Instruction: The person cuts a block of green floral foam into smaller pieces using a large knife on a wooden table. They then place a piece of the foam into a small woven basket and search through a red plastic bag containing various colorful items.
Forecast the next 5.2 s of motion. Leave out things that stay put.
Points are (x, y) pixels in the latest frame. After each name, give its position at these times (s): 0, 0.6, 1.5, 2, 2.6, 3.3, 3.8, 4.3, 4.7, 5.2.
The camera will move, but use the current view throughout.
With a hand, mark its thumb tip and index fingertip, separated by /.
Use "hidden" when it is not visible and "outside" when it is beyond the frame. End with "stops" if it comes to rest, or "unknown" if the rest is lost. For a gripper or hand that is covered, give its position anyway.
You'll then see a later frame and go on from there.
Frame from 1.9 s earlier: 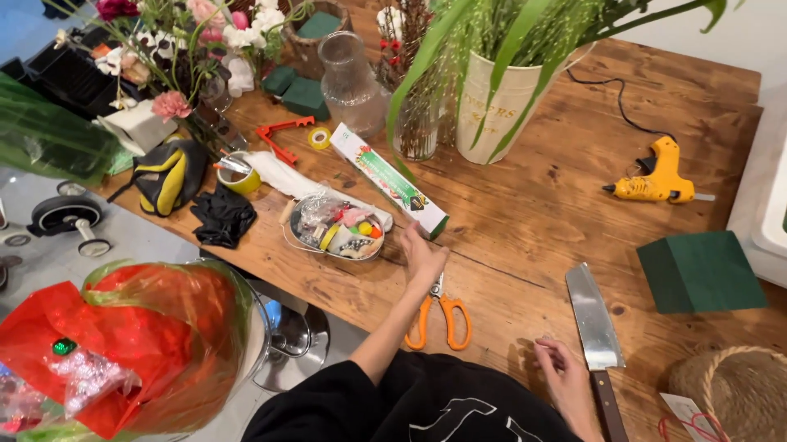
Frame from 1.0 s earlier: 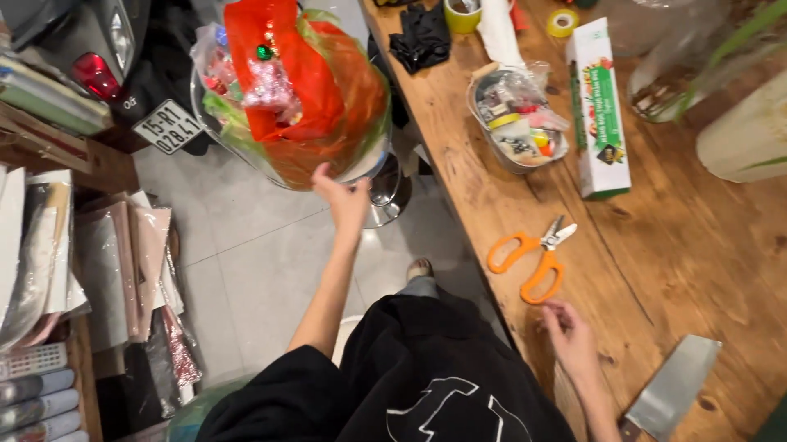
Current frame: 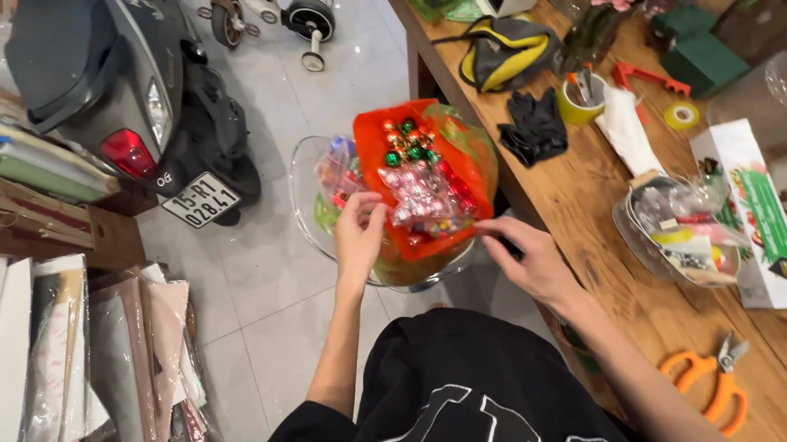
red plastic bag of baubles: (416, 178) (424, 179) (430, 169) (437, 167) (442, 173) (438, 173) (433, 176) (431, 173) (431, 173) (438, 170)
brown pine cone: hidden hidden hidden hidden hidden hidden (457, 117) (524, 180) (643, 284) (695, 295)
clear packet of pink baubles: (418, 193) (427, 190) (419, 144) (413, 140) (426, 156) stops
left hand: (385, 207)/(384, 196) (423, 207)/(416, 171) (447, 194)/(450, 163) (450, 191)/(443, 158) (438, 180)/(431, 157) (462, 159)/(457, 148) (461, 111)/(460, 100) (471, 167)/(469, 155) (392, 187)/(377, 175) (426, 200)/(421, 195)
right hand: (481, 239)/(473, 226) (485, 201)/(475, 176) (476, 193)/(470, 166) (523, 165)/(505, 138) (530, 172)/(502, 168) (503, 180)/(510, 157) (489, 175)/(501, 142) (502, 197)/(522, 155) (615, 280)/(648, 273) (678, 292)/(718, 298)

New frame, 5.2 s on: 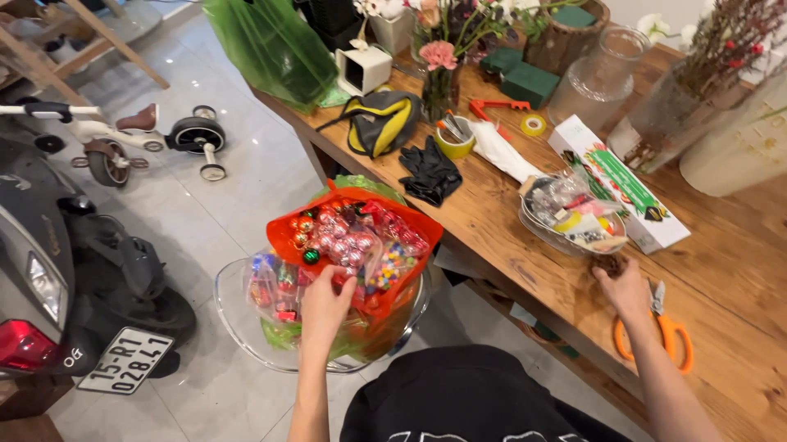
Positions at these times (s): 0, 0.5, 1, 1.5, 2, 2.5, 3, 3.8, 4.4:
red plastic bag of baubles: (357, 246) (357, 245) (364, 217) (386, 200) (373, 242) (360, 238) (362, 252) (350, 236) (356, 59)
green plastic bag of decorations: (357, 329) (357, 329) (357, 329) (357, 329) (357, 329) (357, 329) (357, 329) (360, 289) (361, 272)
clear packet of pink baubles: (341, 238) (341, 238) (341, 205) (370, 166) (358, 210) hidden hidden hidden hidden
left hand: (355, 278)/(350, 275) (338, 268)/(334, 261) (316, 217)/(317, 208) (344, 190)/(342, 180) (349, 242)/(330, 219) (399, 230)/(350, 239) (368, 229)/(356, 234) (305, 185)/(307, 200) outside
right hand: (594, 268)/(624, 259) (439, 232)/(452, 223) (399, 197)/(399, 192) (410, 171)/(409, 171) (392, 235)/(370, 213) (382, 203)/(363, 228) (372, 196)/(357, 226) (403, 221)/(402, 222) (403, 225)/(409, 227)

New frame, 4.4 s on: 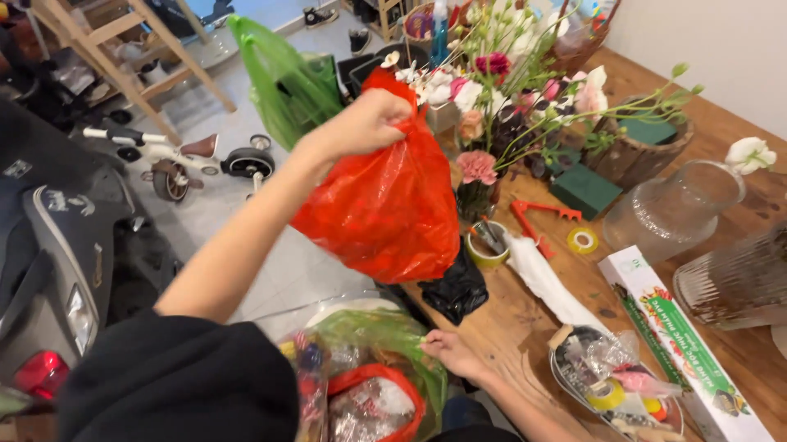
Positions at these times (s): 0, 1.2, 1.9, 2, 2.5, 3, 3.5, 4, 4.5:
red plastic bag of baubles: (384, 196) (385, 146) (374, 239) stops
clear bag of colorful mini gift boxes: (307, 374) (307, 374) (260, 403) (259, 407) (250, 429) (286, 426) (305, 411) (293, 404) (380, 333)
green plastic bag of decorations: (375, 362) (380, 363) (380, 363) (377, 365) (361, 376) (333, 434) (333, 434) (333, 434) (330, 422)
small orange-red bag of ornament packets: (373, 403) (373, 403) (373, 403) (373, 403) (373, 403) (367, 427) outside outside outside
left hand: (394, 132)/(383, 134) (384, 195)/(359, 165) (230, 407)/(222, 394) (235, 429)/(221, 415) (260, 440)/(217, 415) (286, 411)/(272, 405) (340, 432)/(340, 408) (324, 417)/(335, 400) outside
right hand: (421, 345)/(427, 349) (417, 221)/(384, 220) (390, 386)/(379, 392) (394, 399)/(392, 385) (385, 389)/(389, 341) outside/(361, 393) (329, 434)/(346, 411) (330, 417)/(332, 411) (445, 313)/(448, 330)

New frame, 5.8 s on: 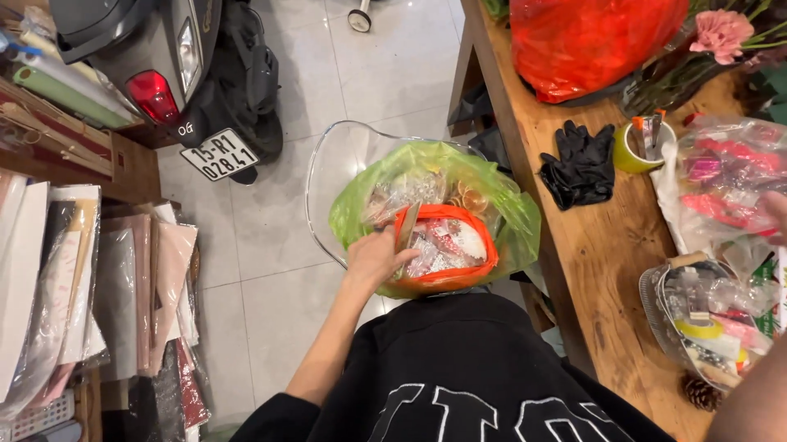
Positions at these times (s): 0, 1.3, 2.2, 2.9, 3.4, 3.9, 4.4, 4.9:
small orange-red bag of ornament packets: (445, 246) (423, 252) (429, 245) stops
left hand: (415, 253)/(393, 242) (419, 289)/(423, 291) (394, 269)/(407, 245) (415, 278)/(425, 266) (411, 260)/(413, 250) (425, 276)/(414, 265) (410, 258)/(410, 254) (413, 262)/(410, 257)
right hand: (746, 184)/(761, 200) (458, 274)/(446, 280) (429, 289)/(430, 272) (427, 290)/(440, 293) (436, 292)/(440, 239) (436, 292)/(438, 234) (447, 278)/(438, 237) (452, 282)/(442, 237)

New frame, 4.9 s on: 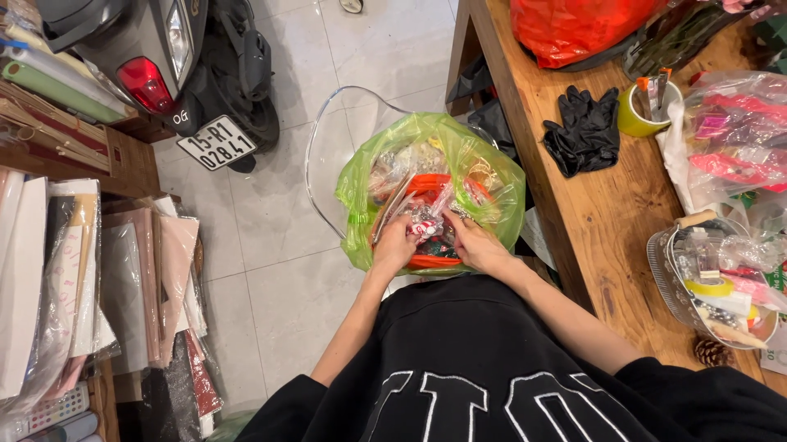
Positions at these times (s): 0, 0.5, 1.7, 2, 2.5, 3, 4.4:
left hand: (417, 237)/(414, 232) (413, 241)/(412, 230) (433, 252)/(430, 252) (410, 226)/(409, 236) (411, 221)/(410, 230) (404, 212)/(410, 219) (420, 248)/(419, 247)
right hand: (457, 254)/(445, 209) (462, 235)/(451, 214) (456, 253)/(453, 203) (455, 257)/(451, 202) (447, 260)/(451, 207) (440, 257)/(440, 224) (461, 259)/(451, 231)

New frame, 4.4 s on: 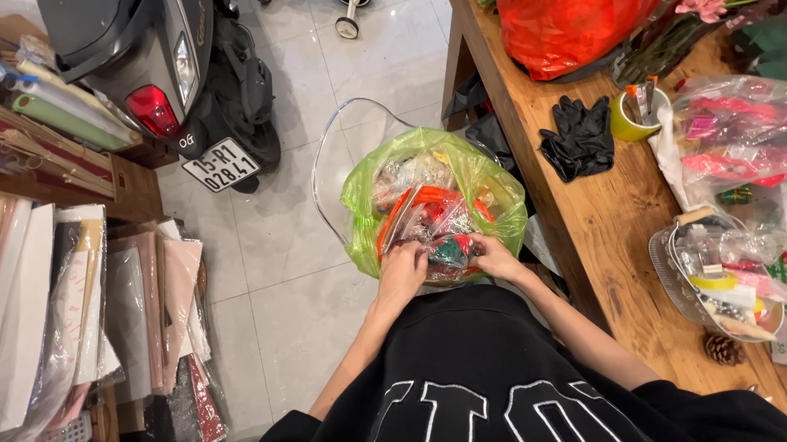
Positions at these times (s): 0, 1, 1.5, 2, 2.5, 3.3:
left hand: (426, 256)/(425, 256) (488, 271)/(485, 256) (557, 378)/(563, 367) (533, 414)/(536, 402) (466, 391)/(474, 378) (436, 408)/(443, 392)
right hand: (467, 267)/(455, 240) (534, 296)/(531, 283) (594, 438)/(604, 409) unknown

